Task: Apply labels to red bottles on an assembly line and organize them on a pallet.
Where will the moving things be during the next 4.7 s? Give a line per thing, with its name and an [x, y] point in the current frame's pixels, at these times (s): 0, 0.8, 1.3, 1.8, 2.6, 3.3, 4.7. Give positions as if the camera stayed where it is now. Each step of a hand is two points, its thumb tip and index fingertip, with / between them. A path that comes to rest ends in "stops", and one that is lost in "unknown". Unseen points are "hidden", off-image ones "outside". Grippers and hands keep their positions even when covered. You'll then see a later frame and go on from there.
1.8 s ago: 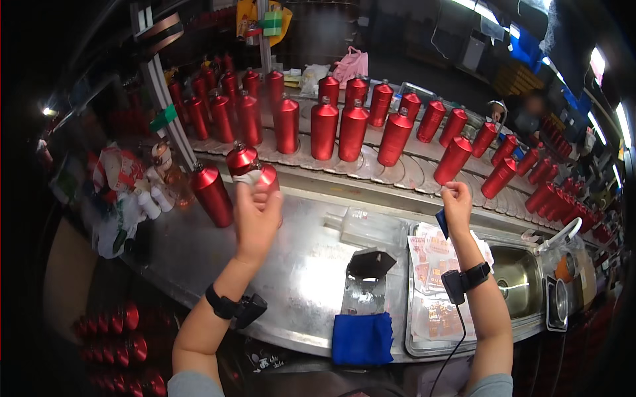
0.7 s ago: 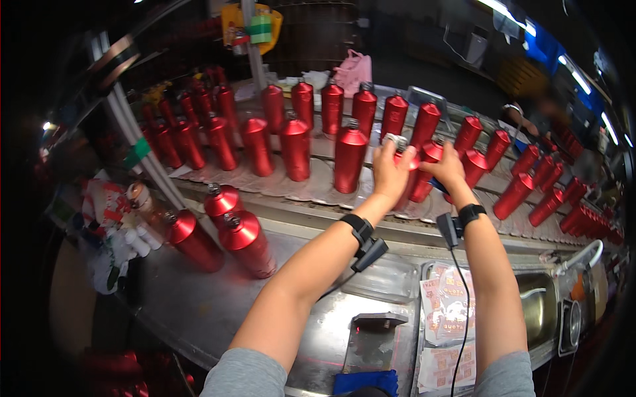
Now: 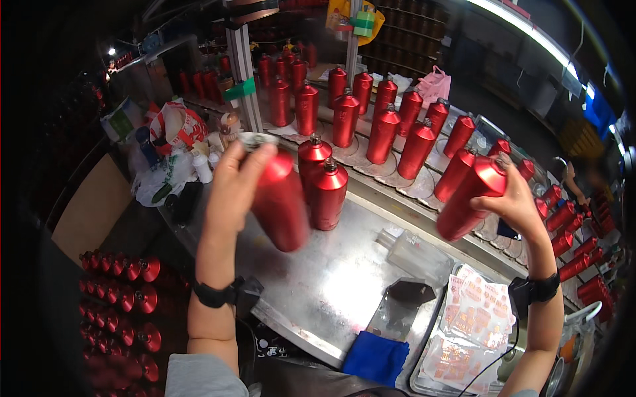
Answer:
red bottle: [279, 198] [218, 187] [215, 159] stops
red bottle: [471, 200] [244, 211] [227, 171] stops
red bottle: [328, 196] [328, 196] [328, 196] [311, 172] [276, 214] [222, 221] [326, 289]
red bottle: [415, 150] [415, 150] [427, 155] [448, 170] [322, 170] [238, 192] [255, 202]
dark blue squeegee: [508, 228] [245, 232] [439, 180] [451, 173] [349, 183] hidden hidden
left hand: [267, 146]/[273, 140] [213, 157]/[197, 160] [321, 174]/[297, 143] [323, 170]/[303, 151] [279, 208]/[274, 177] [206, 214]/[215, 176] [345, 262]/[350, 248]
right hand: [477, 200]/[496, 159] [234, 218]/[254, 178] [419, 152]/[444, 137] [444, 151]/[470, 160] [311, 161]/[343, 148] [235, 203]/[255, 177] [305, 326]/[359, 292]

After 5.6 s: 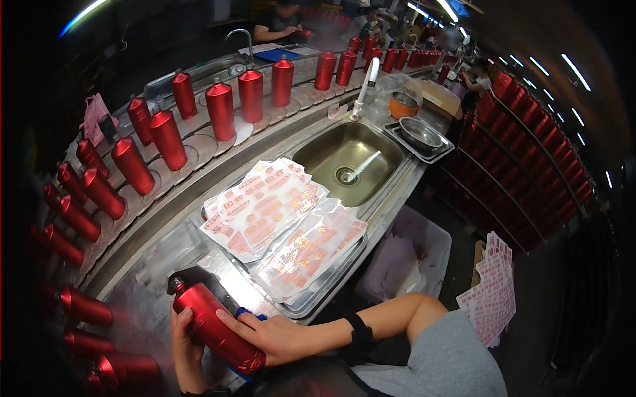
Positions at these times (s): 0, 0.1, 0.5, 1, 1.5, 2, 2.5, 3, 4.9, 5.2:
dark blue squeegee: hidden hidden hidden hidden hidden hidden [328, 264] [333, 204] hidden hidden
large gold-lettered label: hidden hidden hidden hidden hidden hidden [276, 217] [282, 214] [196, 310] [203, 311]
left hand: [187, 309]/[183, 288] [188, 310]/[183, 291] [182, 312]/[186, 296] [209, 327]/[179, 306] [213, 327]/[185, 302] [208, 327]/[189, 306] [213, 329]/[196, 309] [215, 332]/[199, 315] [201, 330]/[191, 309] [196, 324]/[188, 305]
right hand: [251, 360]/[223, 307] [252, 360]/[224, 307] [268, 354]/[229, 307] [266, 361]/[223, 321] [275, 354]/[237, 313] [276, 358]/[233, 322] [299, 245]/[299, 232] [312, 193]/[321, 178] [219, 299]/[210, 285] [213, 315]/[204, 296]

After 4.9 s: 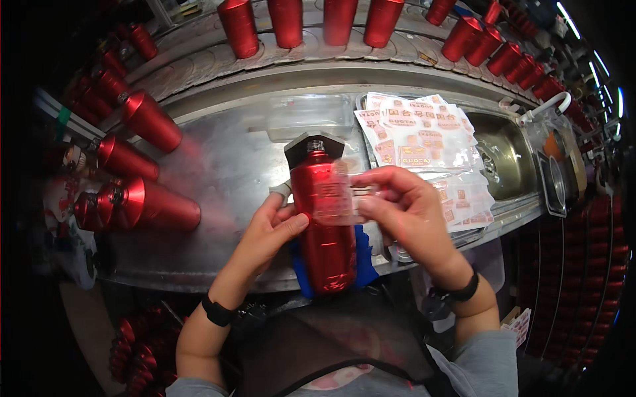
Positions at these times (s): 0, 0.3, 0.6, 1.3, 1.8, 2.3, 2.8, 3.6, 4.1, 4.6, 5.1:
large gold-lettered label: [333, 194] [327, 195] [326, 194] [325, 202] stops
left hand: [308, 214]/[301, 182] [309, 206]/[302, 176] [317, 210]/[302, 177] [318, 213]/[303, 177] [322, 219]/[303, 178] [322, 220]/[303, 178] [320, 214]/[302, 177] [321, 216]/[301, 178] [301, 195]/[297, 172] [305, 199]/[299, 174] [310, 197]/[301, 173]
right hand: [372, 199]/[367, 176] [338, 207]/[342, 181] [338, 207]/[345, 175] [324, 178]/[343, 157] [336, 181]/[343, 157] [328, 192]/[345, 159] [324, 182]/[343, 159] [325, 180]/[342, 161] [330, 177]/[341, 160] [350, 182]/[345, 163] [339, 197]/[346, 161]

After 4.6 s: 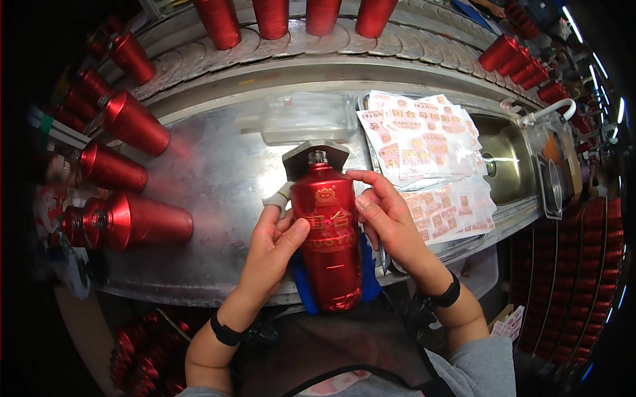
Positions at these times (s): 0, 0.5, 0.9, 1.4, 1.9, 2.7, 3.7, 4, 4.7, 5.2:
dark blue squeegee: hidden hidden hidden hidden hidden hidden [390, 270] [384, 275] [393, 250] [399, 233]
left hand: [306, 220]/[297, 188] [312, 219]/[299, 187] [314, 218]/[300, 186] [314, 219]/[299, 186] [315, 197]/[297, 170] [318, 240]/[299, 199] [301, 225]/[297, 201] [312, 233]/[301, 198] [317, 217]/[297, 181] [318, 226]/[299, 187]
right hand: [356, 200]/[349, 177] [344, 217]/[350, 175] [338, 216]/[349, 176] [337, 216]/[348, 177] [325, 197]/[345, 174] [347, 235]/[353, 195] [361, 220]/[352, 197] [355, 225]/[352, 195] [344, 215]/[350, 192] [392, 174]/[372, 185]

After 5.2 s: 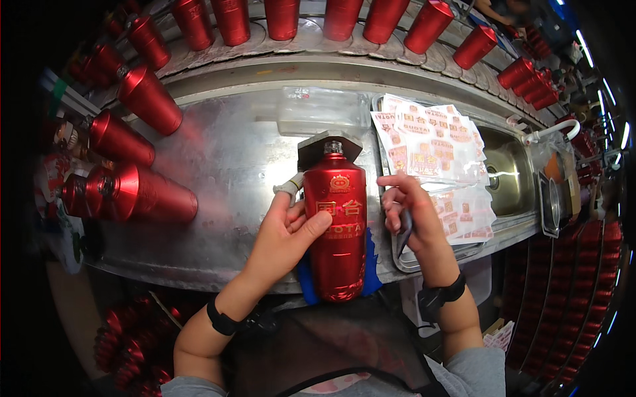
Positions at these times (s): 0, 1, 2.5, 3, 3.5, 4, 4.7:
red bottle: [336, 225] [337, 225] [339, 224] [337, 227] [335, 242] [332, 245] [339, 228]
dark blue squeegee: [402, 230] [384, 251] hidden [380, 196] [333, 159] [334, 176] [350, 232]
large gold-lettered label: [340, 207] [339, 208] [340, 208] [325, 207] [318, 221] [325, 214] [335, 203]
left hand: [328, 214]/[310, 177] [331, 201]/[308, 169] [334, 176]/[324, 162] [305, 193]/[301, 179] [320, 228]/[306, 192] [315, 224]/[304, 194] [316, 234]/[309, 193]
right hand: [400, 173]/[380, 182] [358, 196]/[366, 191] [343, 185]/[362, 172] [385, 147]/[373, 159] [336, 174]/[340, 149] [339, 190]/[343, 168] [359, 260]/[353, 247]

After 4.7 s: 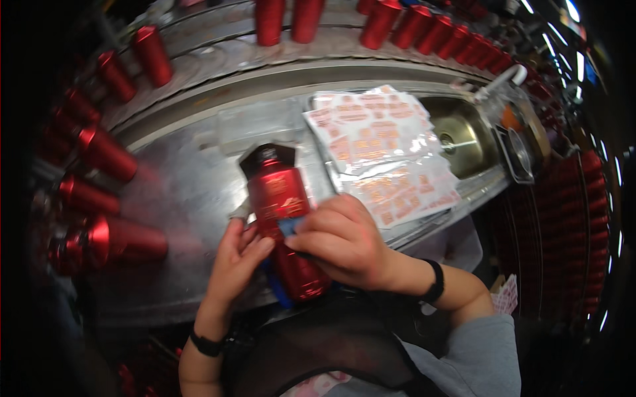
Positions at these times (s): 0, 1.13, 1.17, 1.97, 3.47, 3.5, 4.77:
red bottle: [287, 228] [282, 231] [283, 231] [296, 221] [288, 248] [288, 248] [292, 228]
dark blue squeegee: [292, 228] [309, 237] [310, 242] [336, 213] hidden hidden [432, 209]
large gold-lettered label: [280, 206] [279, 211] [280, 211] [283, 209] hidden hidden [264, 216]
left hand: [269, 240]/[256, 204] [266, 228]/[259, 201] [268, 230]/[258, 200] [288, 229]/[277, 195] [246, 252]/[245, 223] [231, 247]/[231, 219] [264, 238]/[246, 206]
right hand: [311, 253]/[296, 241] [302, 241]/[311, 223] [306, 234]/[316, 218] [330, 198]/[342, 194] [274, 220]/[275, 216] [272, 239]/[272, 233] [426, 184]/[438, 177]

